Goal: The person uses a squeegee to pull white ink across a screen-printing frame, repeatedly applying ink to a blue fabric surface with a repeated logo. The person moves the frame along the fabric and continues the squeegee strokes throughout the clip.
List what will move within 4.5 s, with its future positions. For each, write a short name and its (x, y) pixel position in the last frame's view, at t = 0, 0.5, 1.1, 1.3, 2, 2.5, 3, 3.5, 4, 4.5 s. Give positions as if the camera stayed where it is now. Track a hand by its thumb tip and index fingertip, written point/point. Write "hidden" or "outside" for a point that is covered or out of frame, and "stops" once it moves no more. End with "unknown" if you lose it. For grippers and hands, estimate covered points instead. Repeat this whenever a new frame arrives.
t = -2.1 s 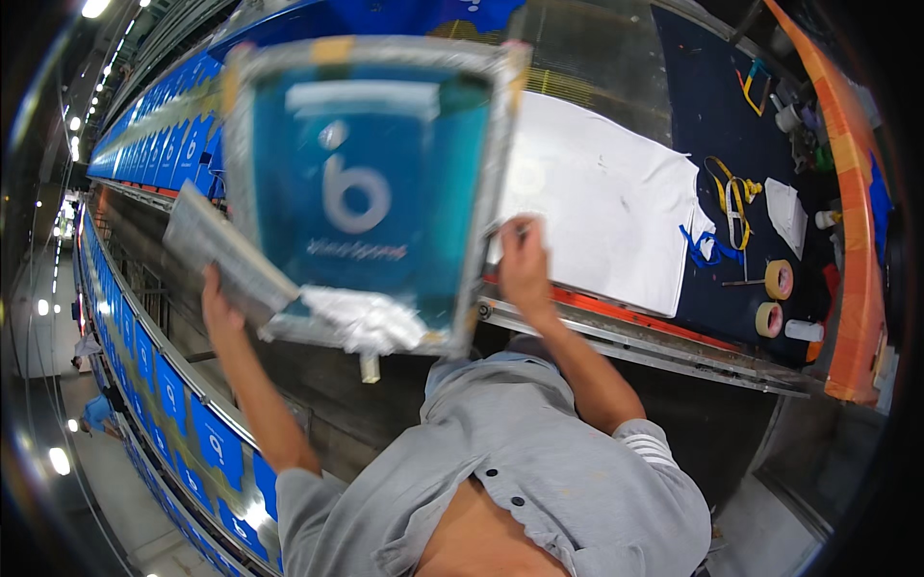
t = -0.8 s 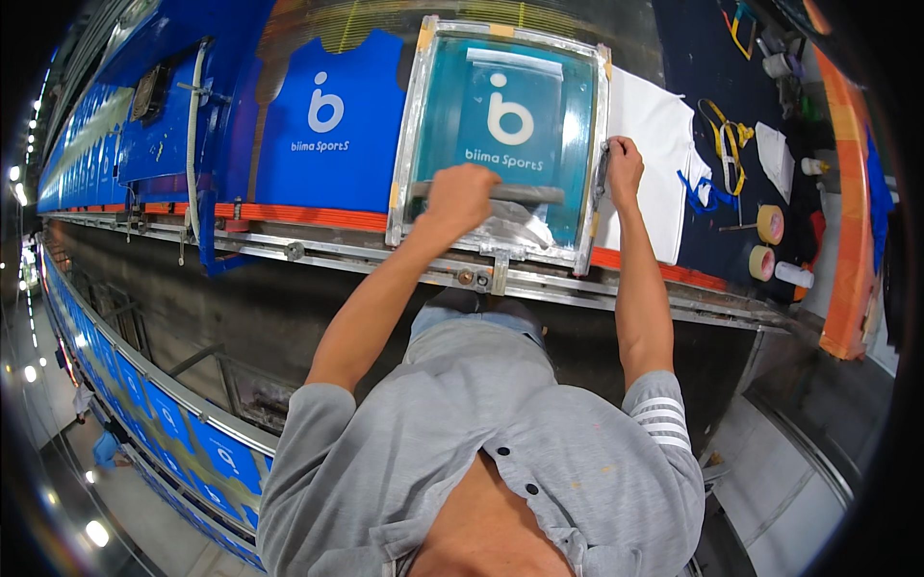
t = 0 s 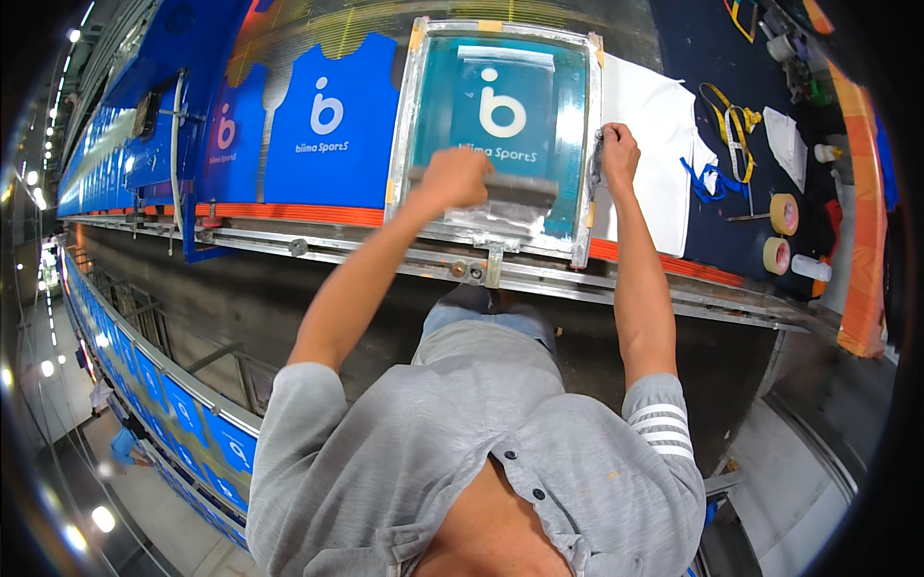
metal-handled squeegee: (484, 186) (476, 178) (499, 105) (500, 34) (489, 215) (501, 200) (490, 180) (509, 55) (502, 93) (496, 194)
left hand: (473, 200)/(481, 173) (465, 181)/(477, 172) (474, 100)/(486, 90) (488, 36)/(501, 24) (484, 222)/(496, 201) (482, 200)/(487, 200) (475, 184)/(479, 178) (481, 58)/(493, 48) (470, 93)/(482, 87) (458, 193)/(474, 186)
right hand: (609, 127)/(605, 127) (606, 125)/(601, 123) (616, 133)/(612, 132) (615, 132)/(611, 129) (617, 127)/(614, 127) (620, 125)/(617, 124) (612, 130)/(610, 131) (550, 60)/(548, 56) (544, 102)/(543, 95) (538, 197)/(533, 195)

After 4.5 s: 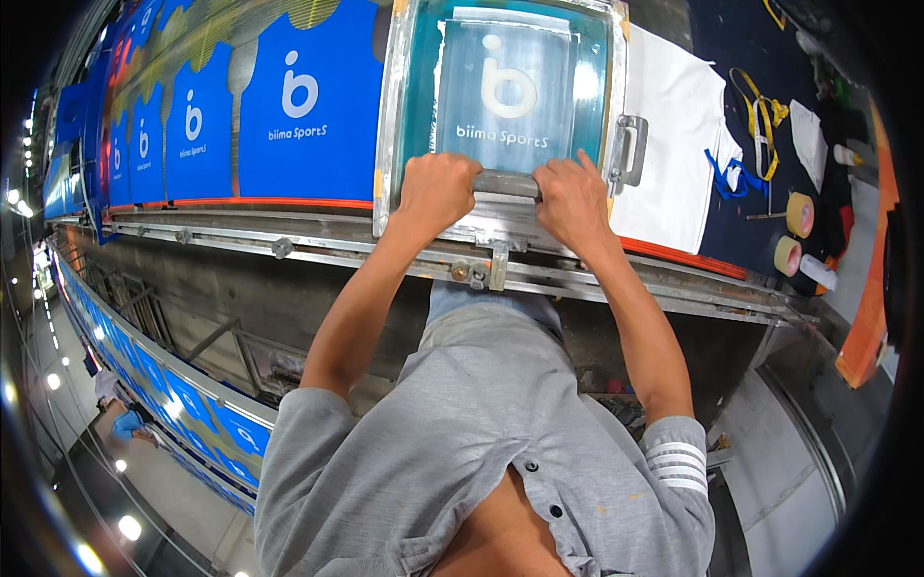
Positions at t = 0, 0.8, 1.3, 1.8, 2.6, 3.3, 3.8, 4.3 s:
screen-printing frame with teal mesh: (502, 115) (502, 115) (502, 115) (502, 115) (504, 128) (510, 112) (351, 96) (346, 104)
metal-handled squeegee: (501, 185) (514, 6) (503, 138) (495, 205) (517, 11) (487, 207) (318, 185) (316, 176)
left hand: (457, 184)/(476, 174) (472, 2)/outside (462, 137)/(479, 128) (478, 209)/(495, 190) (488, 8)/outside (470, 217)/(488, 194) (305, 188)/(311, 181) (304, 180)/(309, 177)
right hand: (549, 190)/(544, 188) (563, 15)/(562, 8) (556, 140)/(551, 141) (544, 193)/(567, 143) (631, 130)/(633, 129) (647, 113)/(644, 113) (467, 83)/(468, 86) (458, 78)/(463, 80)

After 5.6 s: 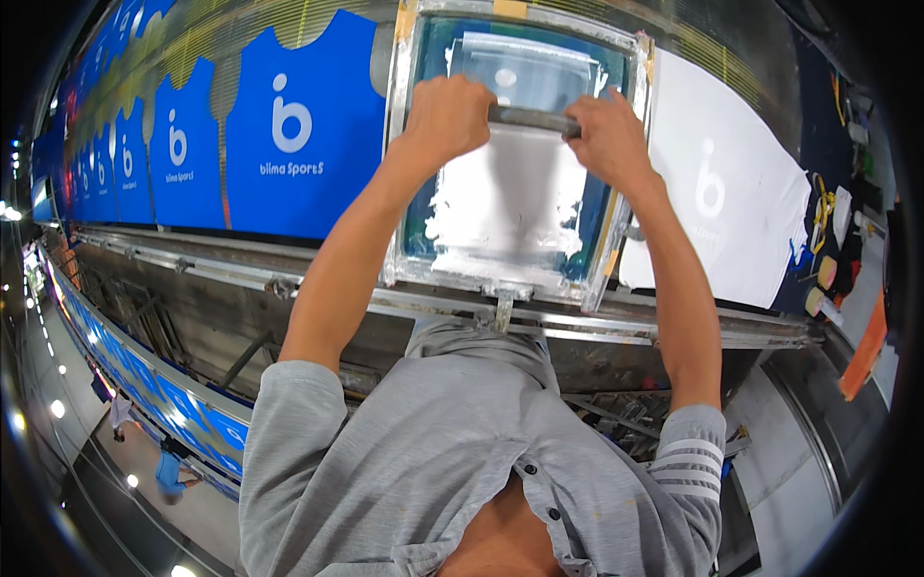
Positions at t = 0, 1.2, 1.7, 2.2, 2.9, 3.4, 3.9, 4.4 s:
screen-printing frame with teal mesh: (514, 156) (514, 156) (514, 156) (514, 156) (511, 156) (516, 149) (399, 129) (314, 123)
metal-handled squeegee: (523, 120) (528, 45) (504, 232) (502, 252) (530, 45) (504, 215) (379, 236) (294, 228)
left hand: (470, 113)/(487, 107) (474, 37)/(493, 28) (459, 231)/(477, 217) (484, 257)/(491, 246) (489, 45)/(511, 32) (484, 217)/(503, 202) (358, 243)/(371, 224) (269, 234)/(284, 216)
right hand: (574, 135)/(573, 123) (594, 66)/(579, 50) (559, 242)/(548, 227) (641, 181)/(670, 163) (648, 175)/(644, 170) (652, 156)/(650, 158) (541, 118)/(546, 115) (421, 120)/(427, 118)

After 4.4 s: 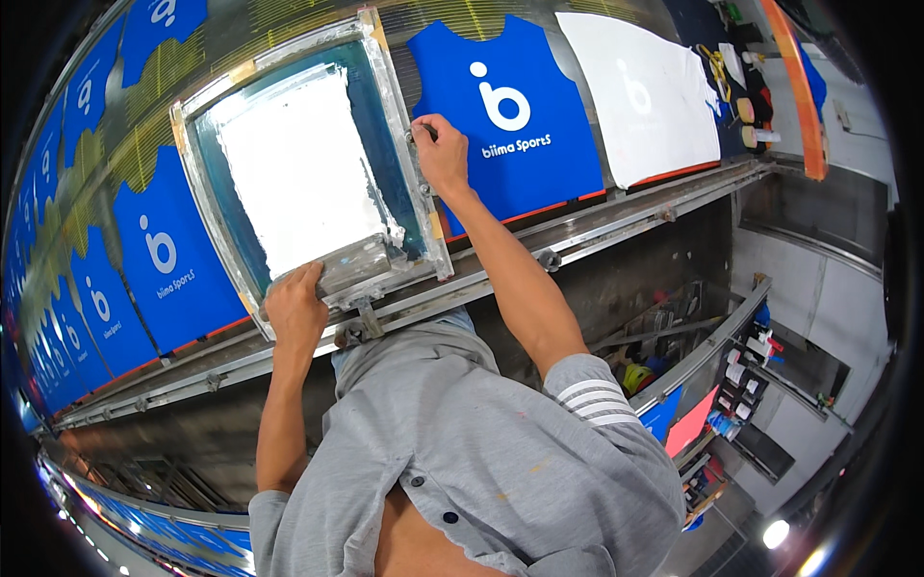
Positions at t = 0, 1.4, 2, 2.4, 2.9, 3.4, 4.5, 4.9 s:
metal-handled squeegee: (332, 274) (316, 285) (320, 292) (322, 286) (323, 267) (284, 95) (339, 256) (286, 104)
left hand: (307, 293)/(317, 267) (282, 308)/(299, 273) (283, 313)/(301, 278) (291, 312)/(306, 276) (295, 291)/(308, 265) (253, 120)/(261, 112) (304, 274)/(312, 262) (252, 129)/(263, 120)
right hand: (416, 128)/(417, 127) (400, 141)/(401, 143) (398, 145)/(396, 145) (402, 143)/(402, 142) (405, 134)/(408, 125) (328, 90)/(320, 78) (376, 243)/(371, 240) (326, 98)/(320, 90)

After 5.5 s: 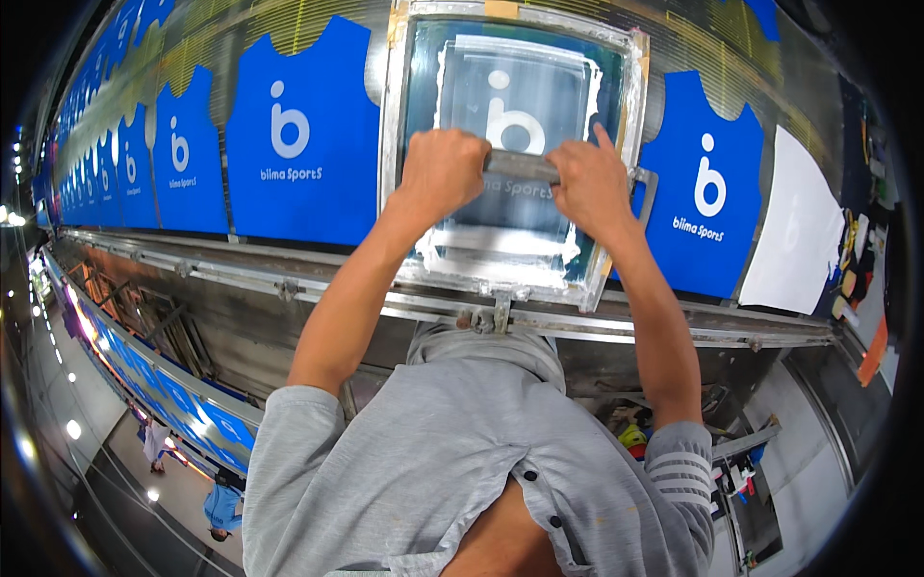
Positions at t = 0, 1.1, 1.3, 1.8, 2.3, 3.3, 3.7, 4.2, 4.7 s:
screen-printing frame with teal mesh: (511, 159) (510, 159) (511, 154) (476, 139) (321, 133) (325, 126) stops
metal-handled squeegee: (513, 166) (521, 34) (518, 89) (452, 256) (303, 230) (291, 227) (284, 231) stops
left hand: (467, 162)/(481, 158) (501, 38)/(505, 33) (496, 92)/(507, 83) (432, 257)/(447, 238) (282, 235)/(294, 219) (254, 237)/(277, 214) (251, 244)/(272, 216) (252, 245)/(272, 218) (254, 250)/(275, 221)
right hand: (561, 176)/(557, 169) (639, 167)/(643, 172) (642, 162)/(645, 167) (633, 142)/(631, 142) (434, 121)/(440, 121) (402, 130)/(404, 133) (395, 131)/(398, 134) stops

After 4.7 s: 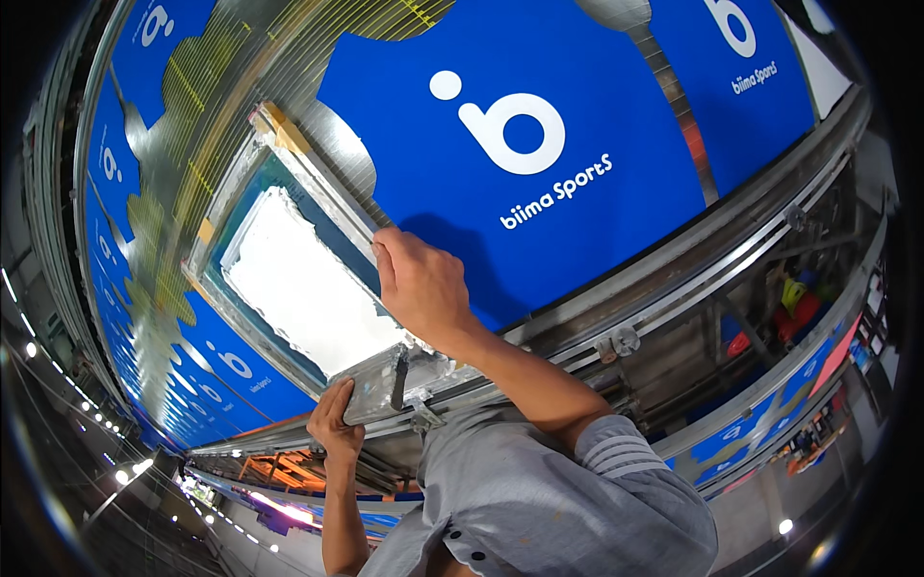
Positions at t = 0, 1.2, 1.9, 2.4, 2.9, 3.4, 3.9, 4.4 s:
screen-printing frame with teal mesh: (318, 274) (327, 293) (327, 293) (327, 293) (327, 293) (327, 293) (327, 293) (351, 255)
metal-handled squeegee: (370, 387) (326, 331) (243, 227) (375, 355) (247, 240) (290, 279) (374, 360) (365, 362)
left hand: (352, 416)/(349, 384) (314, 356)/(317, 332) (234, 260)/(239, 243) (353, 368)/(357, 353) (237, 271)/(240, 255) (272, 300)/(276, 282) (352, 373)/(353, 358) (347, 369)/(349, 357)
right hand: (381, 249)/(386, 250) (329, 329)/(329, 305) (268, 207)/(264, 200) (403, 344)/(395, 341) (272, 221)/(268, 211) (314, 259)/(307, 254) (403, 355)/(387, 337) (412, 189)/(417, 170)

